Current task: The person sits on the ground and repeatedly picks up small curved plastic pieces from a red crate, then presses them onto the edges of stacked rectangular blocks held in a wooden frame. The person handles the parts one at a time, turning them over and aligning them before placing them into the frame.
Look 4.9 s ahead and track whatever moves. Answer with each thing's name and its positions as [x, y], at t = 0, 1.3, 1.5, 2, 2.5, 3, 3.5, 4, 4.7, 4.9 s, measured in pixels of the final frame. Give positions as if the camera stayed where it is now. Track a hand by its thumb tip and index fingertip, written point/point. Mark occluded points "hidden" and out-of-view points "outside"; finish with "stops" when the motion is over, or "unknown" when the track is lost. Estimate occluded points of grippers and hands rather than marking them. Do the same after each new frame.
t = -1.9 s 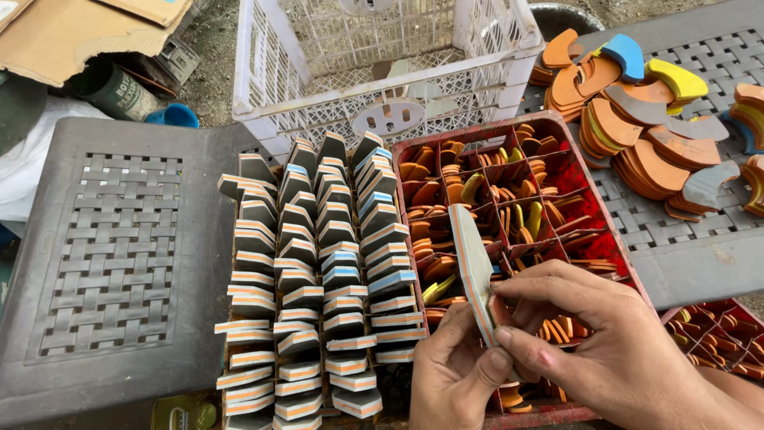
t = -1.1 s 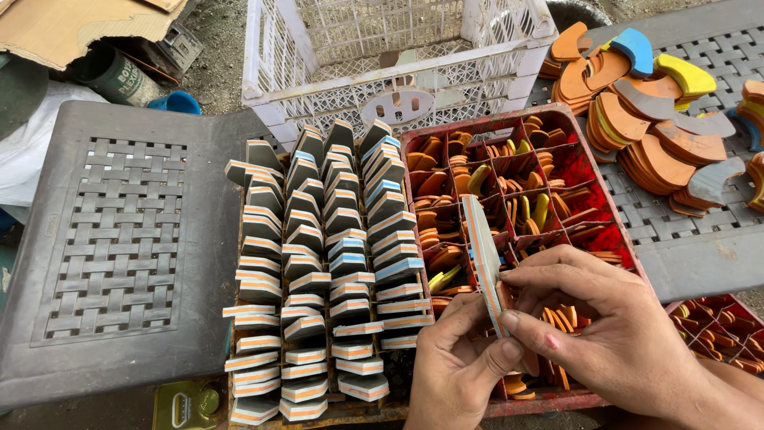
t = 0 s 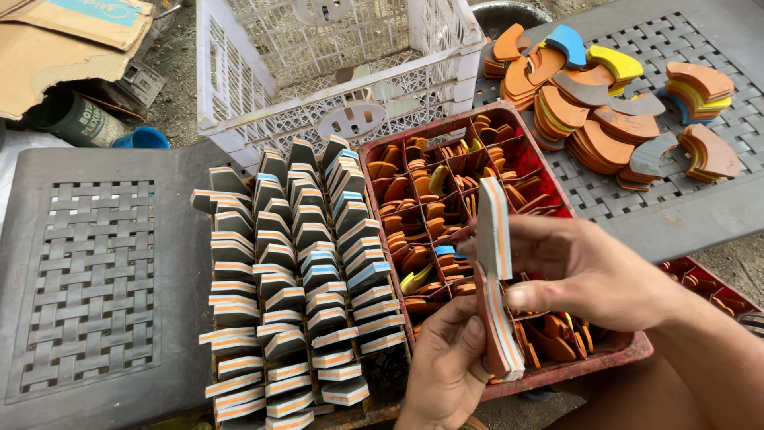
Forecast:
grey layered knife-shaped foam block: [498, 277] [483, 271] [483, 271] [482, 279] [534, 258] [510, 258] [501, 268] [489, 280] [473, 285] [473, 282]
curved orange handle piece: [488, 328] hidden hidden hidden [503, 323] [502, 320] hidden hidden hidden hidden
left hand: [476, 314]/[496, 301] [489, 316]/[500, 305] [487, 316]/[498, 305] [492, 320]/[499, 306] [488, 330]/[503, 306] [495, 325]/[497, 307] [476, 319]/[505, 305] [496, 331]/[517, 320] [501, 335]/[526, 319] [499, 326]/[523, 329]
right hand: [513, 296]/[475, 235] [479, 285]/[466, 262] [478, 284]/[463, 256] [471, 298]/[462, 273] [508, 301]/[482, 263] [476, 292]/[461, 273] [488, 301]/[480, 272] [483, 304]/[465, 271] [482, 302]/[488, 283] [486, 285]/[476, 286]

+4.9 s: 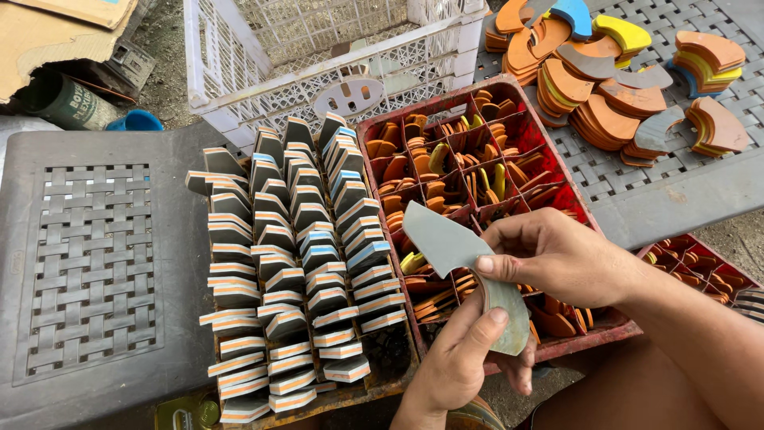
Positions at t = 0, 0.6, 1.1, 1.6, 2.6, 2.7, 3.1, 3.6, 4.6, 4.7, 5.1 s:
grey layered knife-shaped foam block: [472, 263] [505, 265] [516, 268] [467, 298] [392, 291] [393, 296] [428, 277] [435, 284] [449, 281] stops
curved orange handle piece: hidden hidden hidden hidden hidden [495, 305] [527, 266] [517, 254] [488, 321] stops
left hand: [498, 305]/[522, 309] [499, 305]/[493, 267] [501, 308]/[480, 268] [416, 294]/[522, 326] [389, 302]/[450, 281] [395, 298]/[444, 268] [442, 295]/[460, 272] [441, 299]/[464, 275] [458, 296]/[473, 278] [459, 297]/[475, 281] [461, 299]/[478, 289]
right hand: [485, 264]/[475, 267] [482, 294]/[463, 266] [483, 296]/[463, 263] [491, 297]/[479, 300] [514, 324]/[507, 314] [532, 298]/[528, 291] [541, 221]/[548, 228] [514, 254]/[525, 221] [480, 302]/[468, 267] stops

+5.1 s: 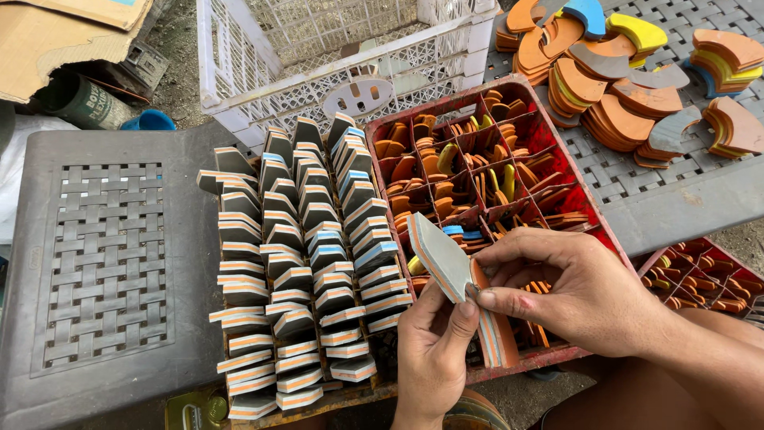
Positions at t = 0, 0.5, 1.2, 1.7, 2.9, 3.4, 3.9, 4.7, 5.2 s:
grey layered knife-shaped foam block: [457, 277] [458, 279] [452, 280] [451, 283] [466, 303] [463, 275] [467, 285] [452, 299] [466, 324]
curved orange handle piece: [499, 325] [499, 327] [497, 321] [494, 324] [504, 354] [485, 359] [501, 365] [491, 356] [538, 379]
left hand: [470, 300]/[487, 290] [469, 300]/[486, 290] [465, 300]/[484, 301] [464, 304]/[480, 300] [476, 336]/[511, 305] [462, 323]/[503, 343] [481, 337]/[515, 341] [467, 297]/[513, 329] [492, 313]/[546, 341]
right hand: [490, 299]/[478, 263] [491, 301]/[478, 262] [484, 298]/[474, 258] [486, 308]/[475, 266] [505, 294]/[488, 308] [485, 294]/[478, 298] [498, 305]/[476, 302] [460, 260]/[449, 291] [464, 319]/[485, 301]

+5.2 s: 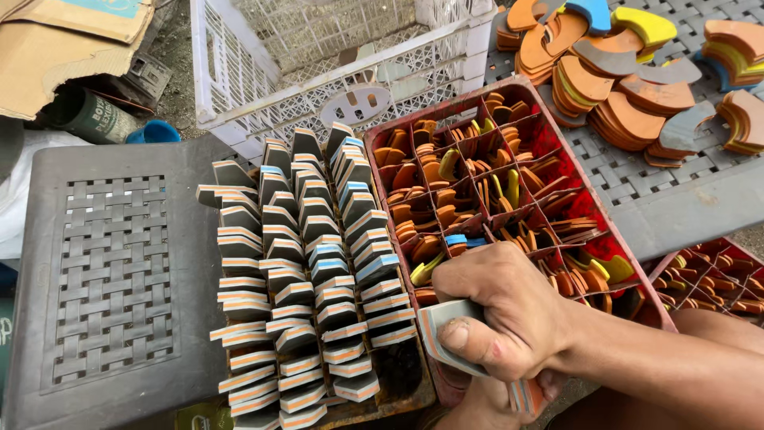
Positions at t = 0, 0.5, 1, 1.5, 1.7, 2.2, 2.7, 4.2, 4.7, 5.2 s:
grey layered knife-shaped foam block: [460, 338] [459, 274] [439, 288] [519, 339] [462, 400] [435, 376] [459, 260] [462, 256] [474, 262] [498, 333]
curved orange handle piece: hidden hidden hidden hidden hidden hidden [473, 331] [484, 333] [476, 340] [511, 382]
curved orange handle piece: [534, 394] [499, 342] [481, 348] [542, 394] hidden hidden hidden hidden hidden [512, 387]
left hand: [488, 324]/[544, 350] [458, 290]/[532, 343] [440, 307]/[512, 341] [481, 315]/[544, 337] [425, 380]/[481, 369] [391, 366]/[454, 350] [424, 301]/[463, 286] [460, 310]/[471, 290] [422, 305]/[466, 309] [498, 314]/[540, 349]
right hand: [449, 341]/[475, 317] [488, 254]/[473, 223] [490, 267]/[482, 193] [534, 303]/[519, 321] [481, 410]/[497, 368] [450, 392]/[458, 351] [475, 248]/[457, 246] [477, 245]/[463, 246] [481, 258]/[477, 249] [530, 291]/[480, 254]

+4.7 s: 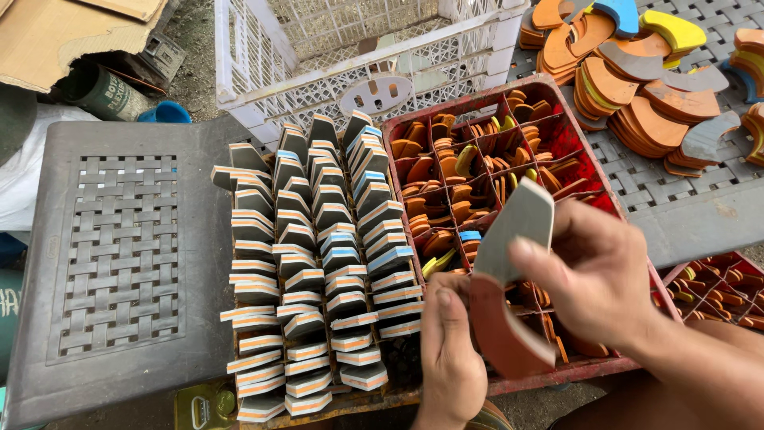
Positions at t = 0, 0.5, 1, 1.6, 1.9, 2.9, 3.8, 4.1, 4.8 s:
grey layered knife-shaped foam block: [511, 251] [543, 321] [505, 334] [503, 334] [506, 311] [331, 53] stops
curved orange handle piece: [504, 331] [534, 375] hidden hidden hidden hidden hidden hidden hidden
curved orange handle piece: hidden [530, 383] [522, 382] [512, 382] [507, 382] [261, 81] stops
grey layered knife-shaped foam block: [364, 376] [364, 376] [364, 376] [364, 376] [364, 376] [364, 376] [364, 376] [364, 376] [425, 329]
left hand: [449, 292]/[492, 300] [520, 308]/[563, 347] [523, 320]/[556, 360] [532, 344]/[561, 347] [504, 295]/[564, 324] [527, 325]/[530, 343] [353, 325]/[323, 342] [337, 315]/[312, 329] [328, 370]/[409, 381]
right hand: [516, 247]/[509, 239] [572, 283]/[512, 245] [505, 349]/[478, 308] [512, 342]/[485, 311] [502, 272]/[500, 267] [573, 31]/[564, 15] [548, 306]/[528, 297] [426, 399]/[425, 370] [490, 288]/[471, 264]

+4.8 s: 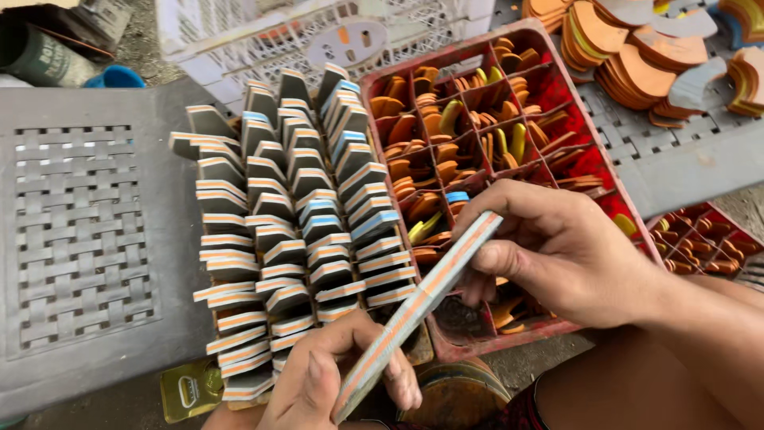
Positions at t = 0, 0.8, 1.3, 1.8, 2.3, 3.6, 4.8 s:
grey layered knife-shaped foam block: [415, 308] [377, 271] [380, 254] [382, 267] [391, 263] [394, 256] [372, 246]
curved orange handle piece: hidden hidden [512, 254] [470, 234] [427, 294] [420, 297] [390, 309]
left hand: [310, 366]/[402, 365] [337, 310]/[382, 314] [370, 318]/[411, 286] [412, 344]/[411, 286] [440, 357]/[425, 306] [443, 357]/[428, 303] [351, 308]/[399, 289]
right hand: [487, 261]/[464, 235] [535, 315]/[519, 308] [510, 217]/[483, 216] [485, 262]/[450, 215] [440, 336]/[429, 277] [436, 335]/[426, 282] [463, 330]/[414, 325]

